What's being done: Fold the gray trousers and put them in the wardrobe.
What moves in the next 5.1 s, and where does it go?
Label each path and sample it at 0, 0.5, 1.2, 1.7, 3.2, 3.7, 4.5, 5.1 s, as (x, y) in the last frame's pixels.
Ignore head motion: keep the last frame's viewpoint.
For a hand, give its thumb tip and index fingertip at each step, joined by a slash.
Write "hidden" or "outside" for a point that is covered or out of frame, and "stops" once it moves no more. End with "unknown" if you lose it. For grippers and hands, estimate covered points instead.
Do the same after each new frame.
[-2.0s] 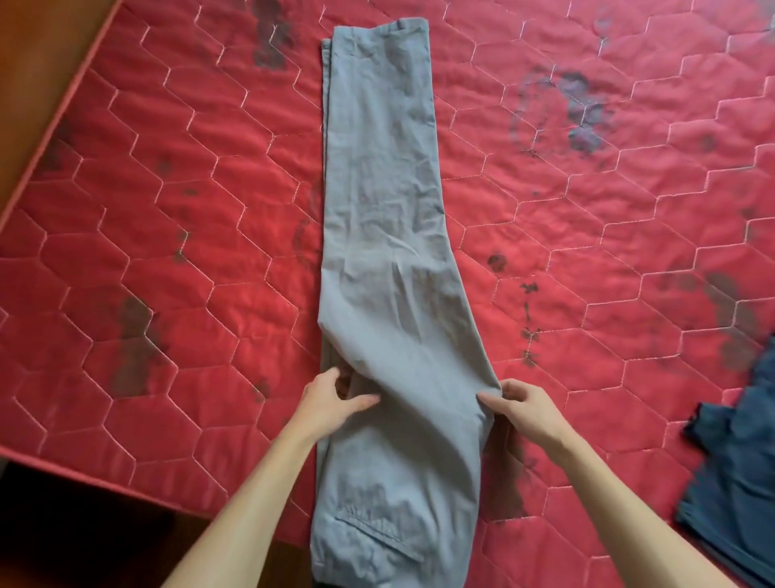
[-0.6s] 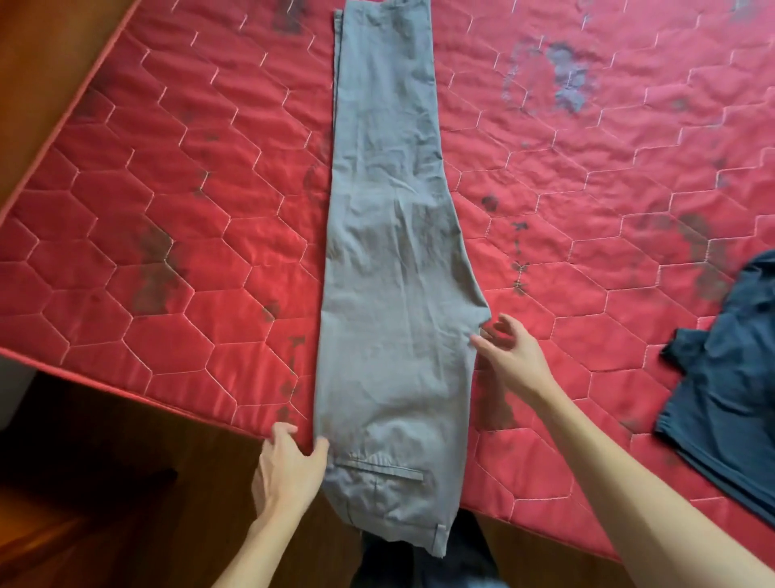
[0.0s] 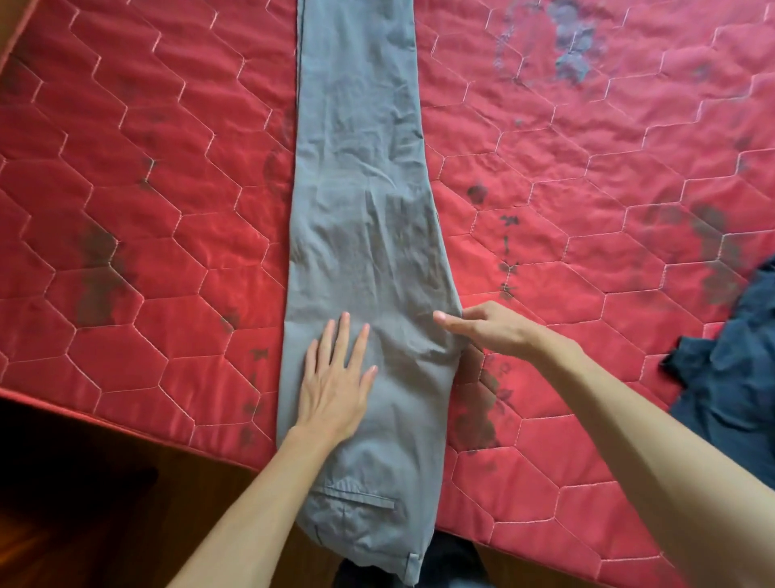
gray trousers: (367, 257) (367, 262) (360, 295) (352, 321) (362, 227) (362, 229) (360, 233) (346, 266)
left hand: (369, 368)/(357, 328) (351, 388)/(330, 353) (301, 488)/(282, 476) (295, 557)/(292, 525) (281, 341)/(292, 362) (358, 344)/(351, 307) (318, 369)/(277, 349) (282, 416)/(253, 398)
right hand: (433, 315)/(463, 345) (478, 345)/(486, 348) (403, 521)/(403, 508) (407, 567)/(457, 517) (363, 353)/(355, 316) (369, 347)/(365, 308) (441, 372)/(461, 352) (437, 440)/(457, 422)

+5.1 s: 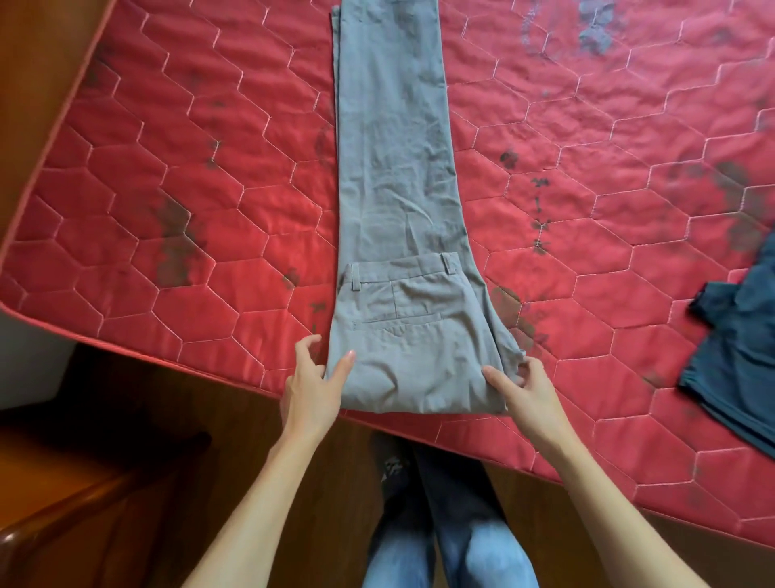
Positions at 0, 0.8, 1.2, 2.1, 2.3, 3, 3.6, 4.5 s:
gray trousers: (402, 218) (403, 164) (404, 159) (400, 162) (397, 167) (393, 219) (388, 145) (394, 146)
left hand: (350, 348)/(321, 337) (348, 167)/(330, 180) (376, 182)/(357, 142) (367, 195)/(338, 169) (362, 219)/(333, 194) (319, 264)/(331, 238) (342, 160)/(330, 128) (385, 157)/(386, 120)
right hand: (486, 368)/(502, 356) (484, 175)/(479, 181) (467, 187)/(468, 145) (442, 173)/(468, 142) (448, 200)/(476, 175) (456, 292)/(481, 242) (477, 179)/(461, 135) (398, 158)/(402, 126)

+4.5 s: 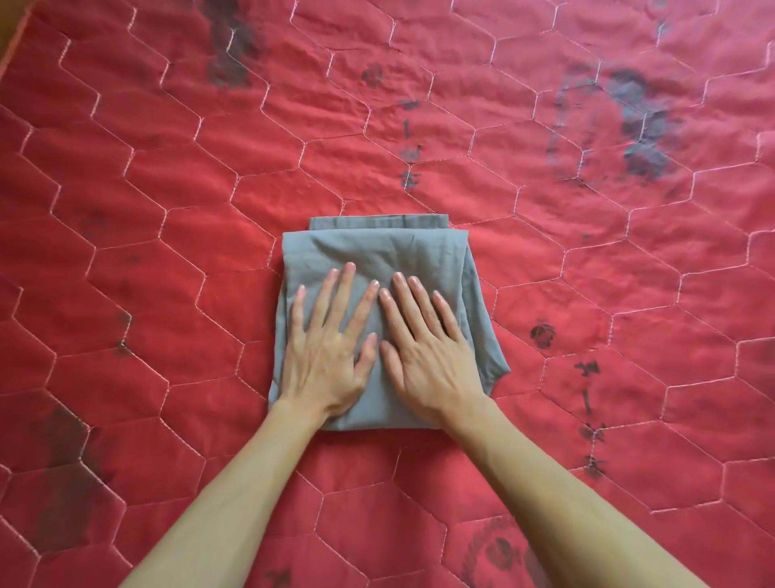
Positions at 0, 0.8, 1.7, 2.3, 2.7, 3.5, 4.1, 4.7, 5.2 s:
gray trousers: (381, 321) (379, 322) (384, 327) (382, 436) outside hidden hidden hidden hidden
left hand: (370, 335)/(368, 283) (329, 294)/(295, 250) (322, 367)/(270, 333) (303, 479)/(294, 464) unknown
right hand: (387, 340)/(392, 291) (429, 289)/(443, 245) (440, 370)/(495, 339) (455, 499)/(463, 471) unknown

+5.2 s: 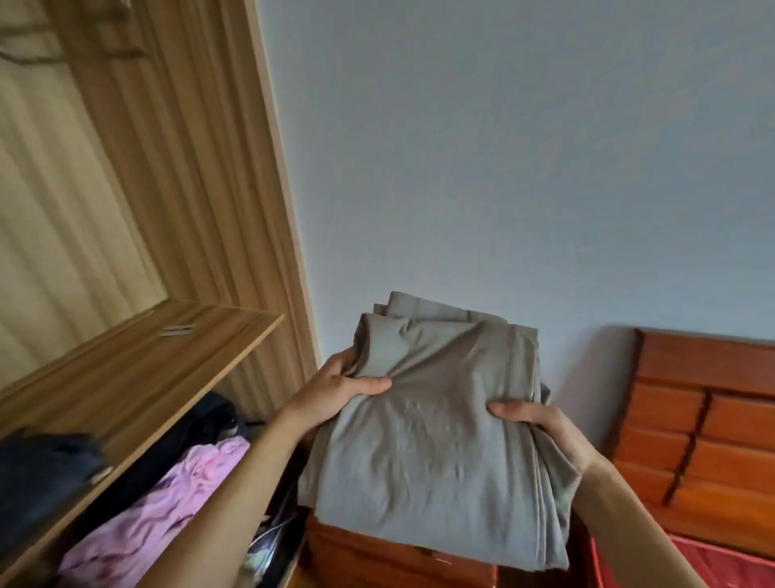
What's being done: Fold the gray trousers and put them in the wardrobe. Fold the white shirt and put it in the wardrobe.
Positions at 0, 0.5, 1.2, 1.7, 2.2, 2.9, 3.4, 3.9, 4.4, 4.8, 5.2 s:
gray trousers: (436, 434) (267, 391) (64, 448) (6, 506) outside outside outside outside hidden hidden hidden
left hand: (387, 386)/(389, 366) (212, 365)/(199, 352) outside outside (1, 498)/outside (41, 529)/(36, 534) outside unknown
right hand: (493, 421)/(468, 416) (286, 362)/(285, 354) (101, 378)/(94, 383) (14, 450)/(33, 429) (22, 486)/(44, 493) (94, 472)/(87, 483) outside outside unknown

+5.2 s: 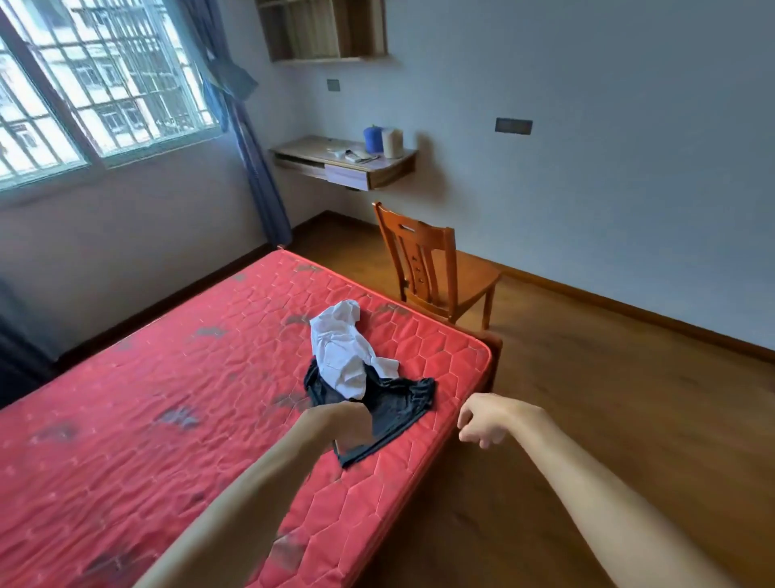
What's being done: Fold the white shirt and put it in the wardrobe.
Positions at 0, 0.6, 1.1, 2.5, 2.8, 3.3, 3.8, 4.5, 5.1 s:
white button-up shirt: (343, 348) (343, 348) (343, 348) (324, 313) (307, 304) (258, 277) (241, 291) (217, 354) (162, 437)
left hand: (367, 445)/(364, 445) (354, 362)/(353, 367) (316, 349)/(319, 351) (306, 314)/(315, 317) (266, 265)/(274, 268) (189, 187)/(202, 192) (142, 160)/(158, 159) (108, 282)/(74, 290) outside
right hand: (466, 435)/(462, 431) (411, 349)/(410, 353) (361, 336)/(358, 341) (319, 339)/(323, 321) (309, 282)/(310, 287) (293, 220)/(294, 224) (246, 253)/(246, 223) (242, 234)/(245, 242) (149, 304)/(165, 309)

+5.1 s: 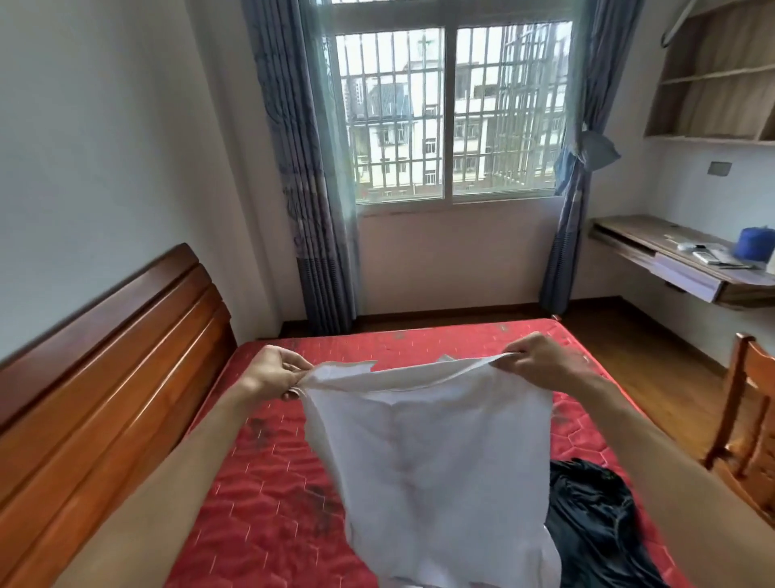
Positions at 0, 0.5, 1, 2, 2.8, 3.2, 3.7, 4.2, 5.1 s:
white button-up shirt: (436, 479) (390, 411) (348, 310) (359, 520) (369, 570) outside outside stops
left hand: (315, 381)/(314, 379) (301, 335)/(301, 328) (278, 227)/(282, 223) outside outside outside outside outside outside
right hand: (496, 364)/(505, 375) (436, 307)/(441, 316) (420, 228)/(415, 224) (444, 565)/(425, 554) outside outside outside outside outside

